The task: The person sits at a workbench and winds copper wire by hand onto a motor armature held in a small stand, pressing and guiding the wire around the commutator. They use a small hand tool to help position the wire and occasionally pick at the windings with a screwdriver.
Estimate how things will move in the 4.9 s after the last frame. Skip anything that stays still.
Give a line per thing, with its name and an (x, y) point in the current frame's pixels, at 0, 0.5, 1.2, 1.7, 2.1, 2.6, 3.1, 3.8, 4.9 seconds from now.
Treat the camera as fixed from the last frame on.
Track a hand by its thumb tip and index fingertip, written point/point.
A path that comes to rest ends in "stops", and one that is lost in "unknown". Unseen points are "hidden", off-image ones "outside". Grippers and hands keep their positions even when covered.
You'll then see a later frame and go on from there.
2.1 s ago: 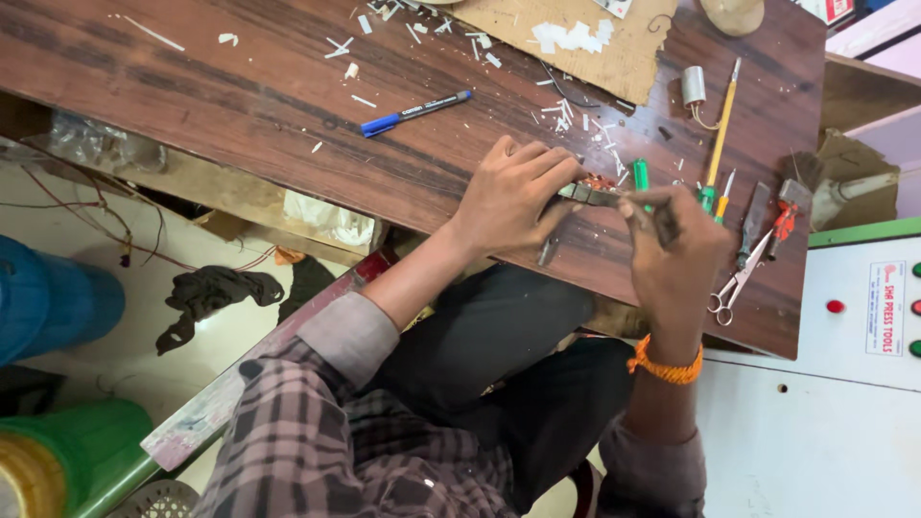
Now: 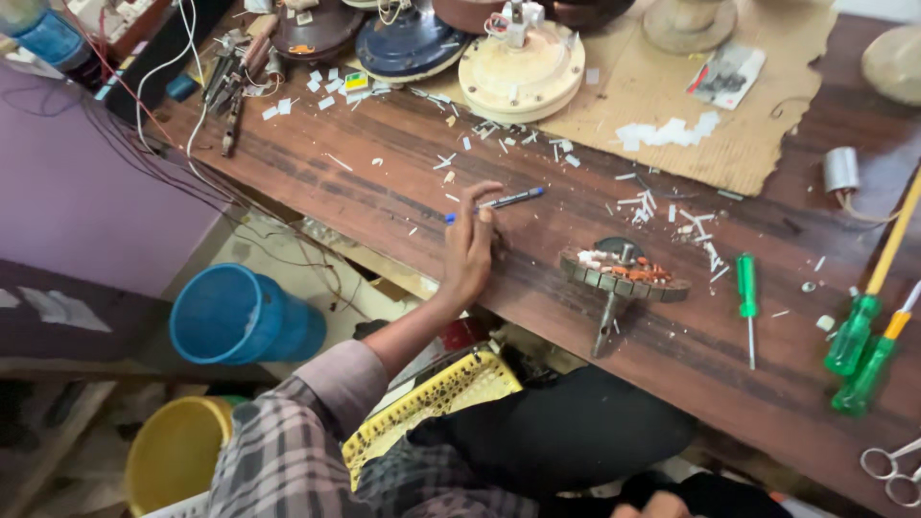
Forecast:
small green-handled screwdriver: (748, 304) (748, 304) (748, 304) (748, 304) (748, 304) (748, 304) (748, 304) (748, 304) (756, 284)
left hand: (487, 206)/(495, 185) (470, 194)/(479, 177) (455, 181)/(466, 164) (445, 183)/(457, 167) (449, 175)/(459, 160) (457, 182)/(466, 163) (457, 176)/(468, 160) (463, 177)/(474, 159) (468, 163)/(473, 146)

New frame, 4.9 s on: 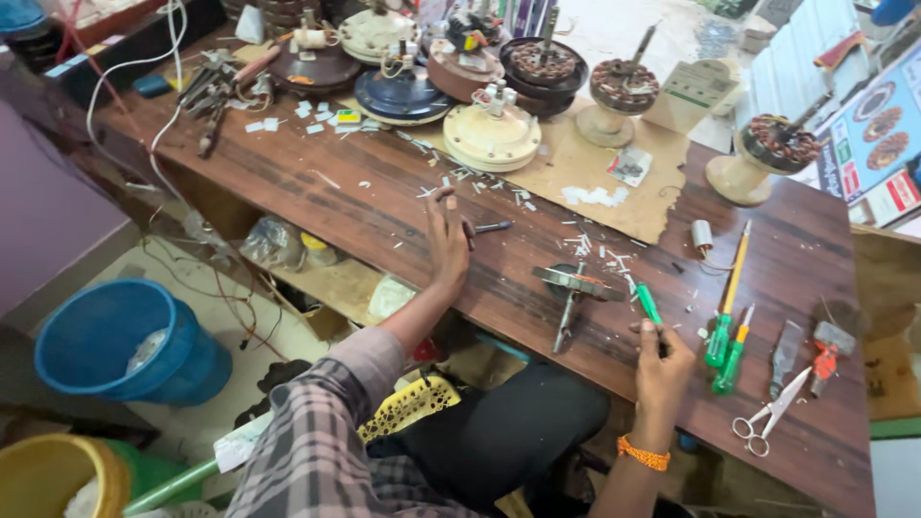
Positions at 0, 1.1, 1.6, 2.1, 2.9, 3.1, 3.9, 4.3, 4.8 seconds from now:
motor armature with copper windings and steel shaft: (577, 283) (577, 283) (577, 283) (577, 283) (583, 298) stops
small green-handled screwdriver: (652, 312) (631, 295) stops
left hand: (452, 197)/(454, 186) (558, 325)/(591, 254) (540, 248)/(579, 209) (549, 289)/(567, 237) (572, 310)/(586, 274) (569, 314)/(582, 280) (567, 310)/(575, 279) (607, 286)/(605, 236) (580, 291)/(593, 283)
right hand: (647, 324)/(637, 327) (665, 342)/(654, 348) (668, 346)/(657, 351) (674, 345)/(660, 353) (575, 333)/(575, 331) (616, 356)/(611, 359) (617, 269)/(623, 269) (612, 255)/(628, 250) (583, 320)/(585, 309)

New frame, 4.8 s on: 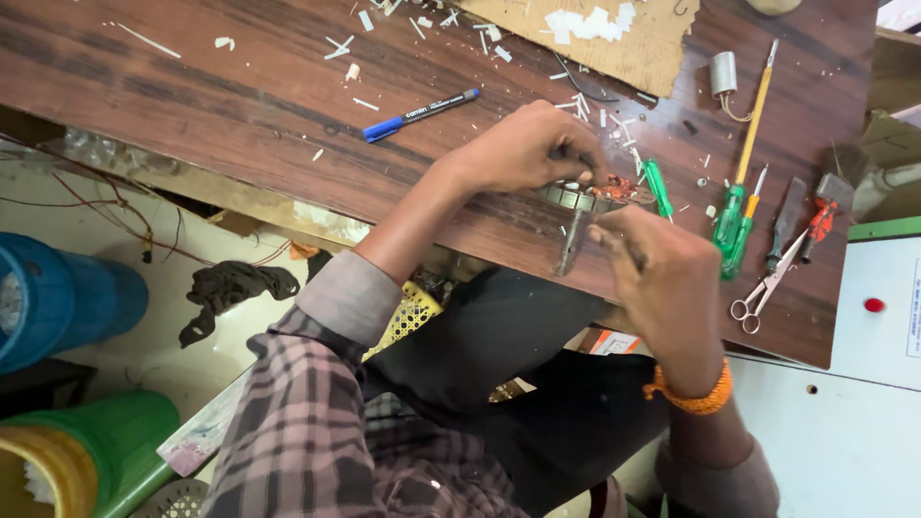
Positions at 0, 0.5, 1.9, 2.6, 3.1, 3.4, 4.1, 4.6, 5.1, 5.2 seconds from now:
motor armature with copper windings and steel shaft: (593, 196) (608, 194) (586, 192) (610, 194) (608, 195) (606, 195) (597, 192) (615, 195) stops
left hand: (585, 182)/(603, 169) (587, 241)/(627, 159) (579, 177)/(599, 167) (586, 210)/(612, 171) (579, 217)/(599, 174) (594, 219)/(598, 179) (589, 179)/(611, 168) (583, 209)/(611, 176) (602, 233)/(605, 171) (620, 182)/(608, 138)
right hand: (602, 235)/(605, 220) (583, 263)/(588, 260) (600, 215)/(612, 201) (633, 250)/(642, 244) (636, 161)/(646, 156) (620, 142)/(629, 131) (599, 228)/(612, 219) (644, 244)/(655, 236) (633, 169)/(644, 158) (624, 162)/(637, 153)

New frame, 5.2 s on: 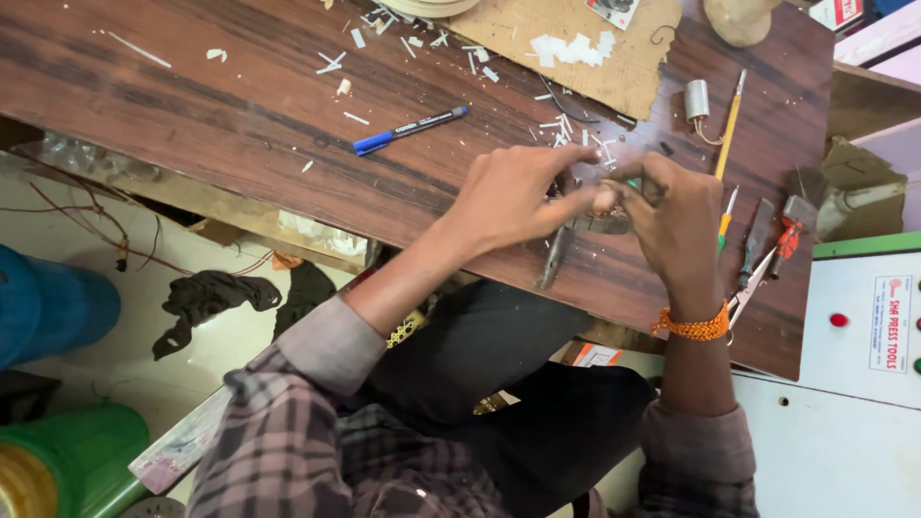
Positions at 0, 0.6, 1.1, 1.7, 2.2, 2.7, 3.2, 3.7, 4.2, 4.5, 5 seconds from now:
motor armature with copper windings and steel shaft: (590, 216) (574, 212) (588, 213) (586, 216) (570, 213) (579, 212) (592, 214) (586, 215) (569, 212) (574, 212) (589, 213)
left hand: (600, 201)/(589, 159) (566, 198)/(586, 191) (557, 224)/(576, 191) (572, 243)/(576, 199) (570, 198)/(591, 188) (572, 197)/(588, 188) (559, 231)/(587, 192) (566, 235)/(579, 199) (574, 197)/(590, 183) (573, 199)/(592, 192) (562, 232)/(586, 195)
right hand: (604, 182)/(617, 174) (568, 248)/(584, 239) (616, 270)/(626, 262) (610, 172)/(619, 163) (591, 222)/(606, 214) (565, 253)/(566, 244) (624, 264)/(629, 253) (608, 175)/(613, 167) (592, 213)/(607, 205) (573, 251)/(581, 239) (624, 272)/(633, 265)

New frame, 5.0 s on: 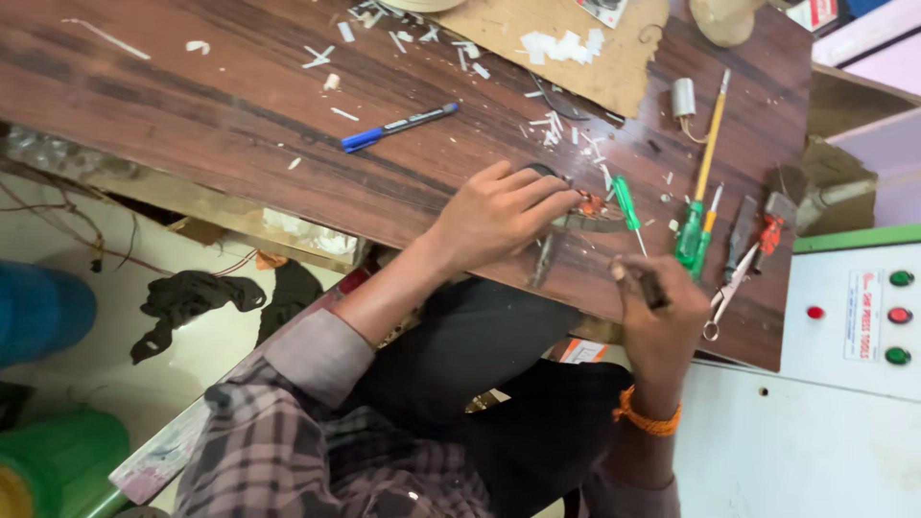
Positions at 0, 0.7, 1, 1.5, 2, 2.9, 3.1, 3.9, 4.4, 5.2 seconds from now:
left hand: (554, 230)/(579, 193) (553, 230)/(571, 195) (556, 232)/(571, 194) (560, 230)/(567, 196) (556, 231)/(569, 196) (583, 194)/(569, 147) (582, 193)/(596, 174) (563, 192)/(580, 182) (560, 232)/(574, 193) (598, 192)/(598, 170)
right hand: (616, 270)/(624, 263) (617, 221)/(627, 212) (611, 200)/(617, 192) (617, 209)/(623, 196) (605, 198)/(611, 185) (588, 157)/(606, 148) (586, 186)/(605, 175) (560, 256)/(567, 253) (622, 257)/(629, 248) (588, 174)/(602, 163)

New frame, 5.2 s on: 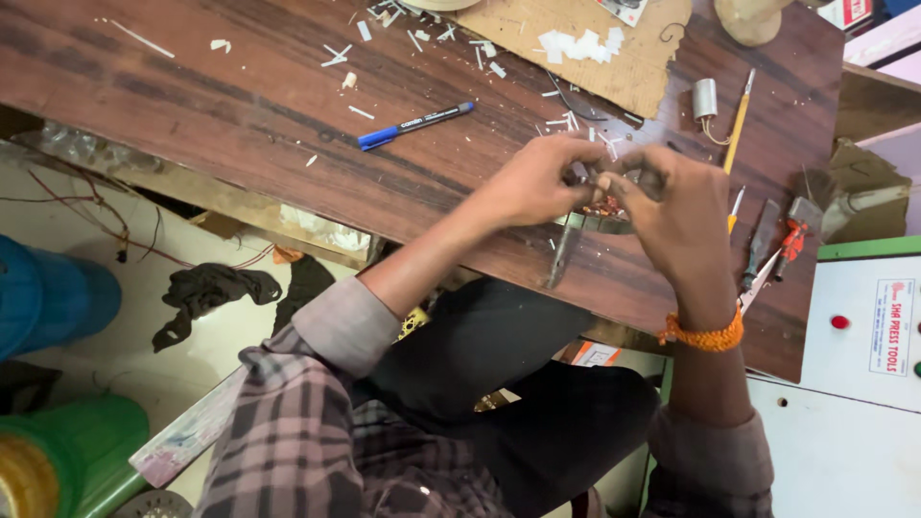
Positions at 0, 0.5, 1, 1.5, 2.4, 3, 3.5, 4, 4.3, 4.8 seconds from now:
motor armature with copper windings and steel shaft: (590, 217) (592, 215) (594, 215) (590, 211) (582, 209) (586, 201) (579, 193) stops
left hand: (614, 193)/(614, 171) (585, 216)/(586, 194) (562, 229)/(589, 193) (590, 225)/(582, 172) (568, 195)/(583, 187) (559, 211)/(588, 178) (437, 101)/(451, 103) (301, 90)/(373, 111) (355, 69)/(396, 108) (360, 51)/(404, 102)
right hand: (604, 175)/(619, 164) (567, 256)/(581, 255) (629, 238)/(635, 233) (606, 170)/(614, 160) (561, 250)/(568, 252) (600, 248)/(606, 247) (561, 448)/(462, 485) (610, 458)/(502, 436) (653, 430)/(533, 377) (655, 352)/(585, 267)

